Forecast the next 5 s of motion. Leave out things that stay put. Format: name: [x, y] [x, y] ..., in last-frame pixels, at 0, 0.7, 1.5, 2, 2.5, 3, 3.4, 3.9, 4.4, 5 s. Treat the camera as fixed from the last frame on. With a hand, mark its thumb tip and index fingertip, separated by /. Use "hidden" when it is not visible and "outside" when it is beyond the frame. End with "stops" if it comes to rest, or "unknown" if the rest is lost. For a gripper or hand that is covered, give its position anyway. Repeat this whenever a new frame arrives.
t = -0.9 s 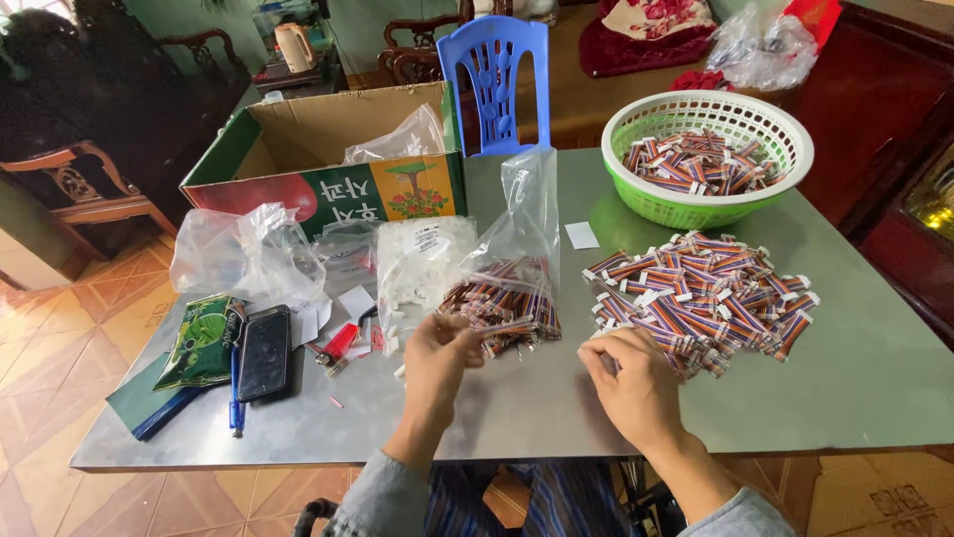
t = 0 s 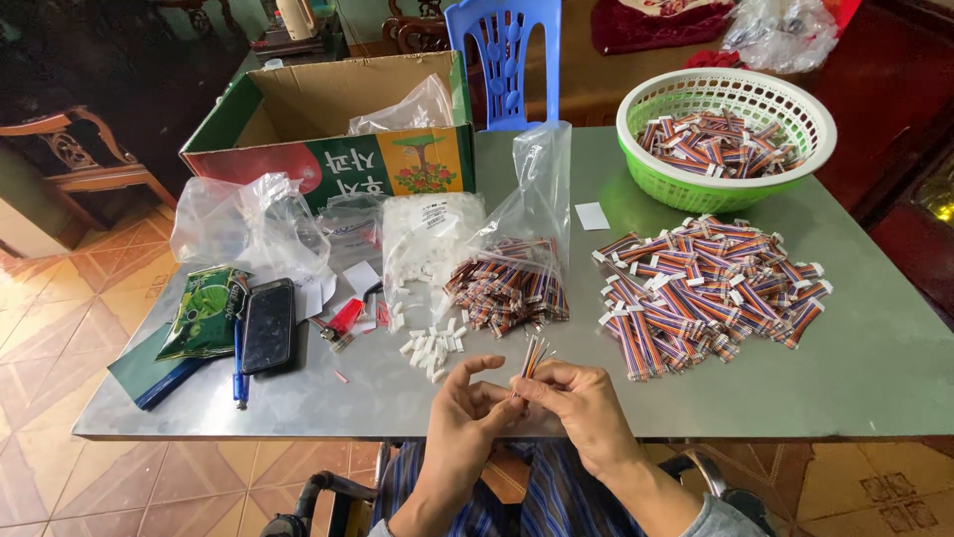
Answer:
multicolored ribbon cable: [529, 370] [515, 428] [539, 437] [503, 418] [535, 383] [534, 387] stops
small white plastic connector: hidden hidden hidden hidden hidden [496, 368] [504, 370] [508, 379] stops
left hand: [520, 399]/[504, 364] [517, 388]/[510, 400] [524, 395]/[526, 401] [500, 386]/[491, 412] [444, 376]/[441, 372] [490, 372]/[497, 365] [497, 373]/[504, 368] [502, 379]/[510, 375] [507, 395]/[512, 378] [507, 389]/[515, 378]
right hand: [515, 383]/[519, 393] [500, 407]/[495, 412] [514, 414]/[529, 430] [503, 399]/[495, 410] [521, 381]/[527, 403] [520, 385]/[520, 398] [520, 386]/[520, 396] [524, 387]/[531, 407] [524, 393]/[532, 410] [522, 390]/[522, 405]

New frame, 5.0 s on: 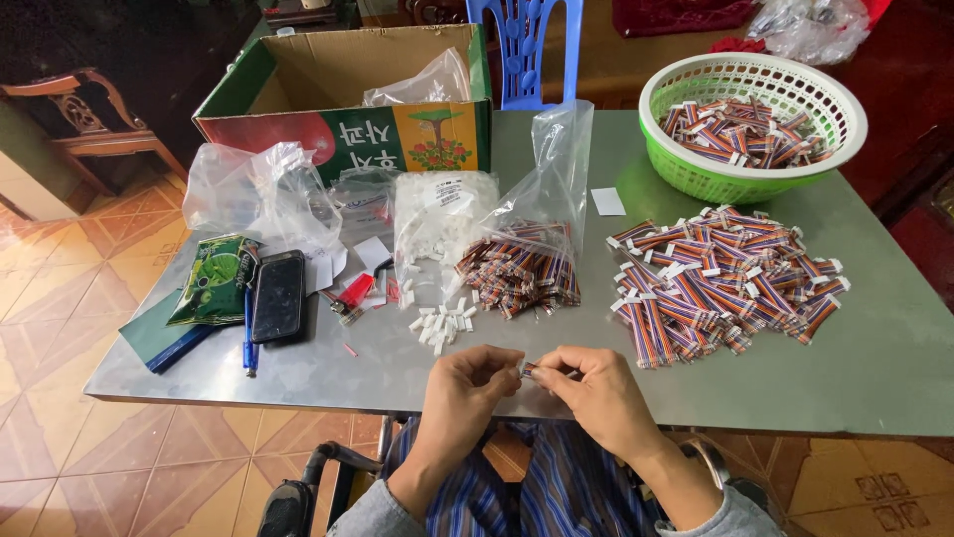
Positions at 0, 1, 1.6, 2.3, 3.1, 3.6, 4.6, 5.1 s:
multicolored ribbon cable: [549, 374] [549, 377] [537, 378] [525, 382] [600, 340] [642, 317] hidden hidden
left hand: [517, 371]/[525, 361] [517, 366]/[526, 359] [517, 362]/[523, 376] [517, 357]/[519, 379] [515, 354]/[514, 375] [519, 272]/[502, 261] [530, 368]/[512, 341] [534, 387]/[518, 346]
right hand: [531, 373]/[532, 388] [532, 379]/[539, 390] [517, 375]/[525, 394] [525, 369]/[523, 386] [524, 370]/[540, 395] [623, 317]/[629, 318] [525, 363]/[520, 366] [524, 371]/[529, 383]

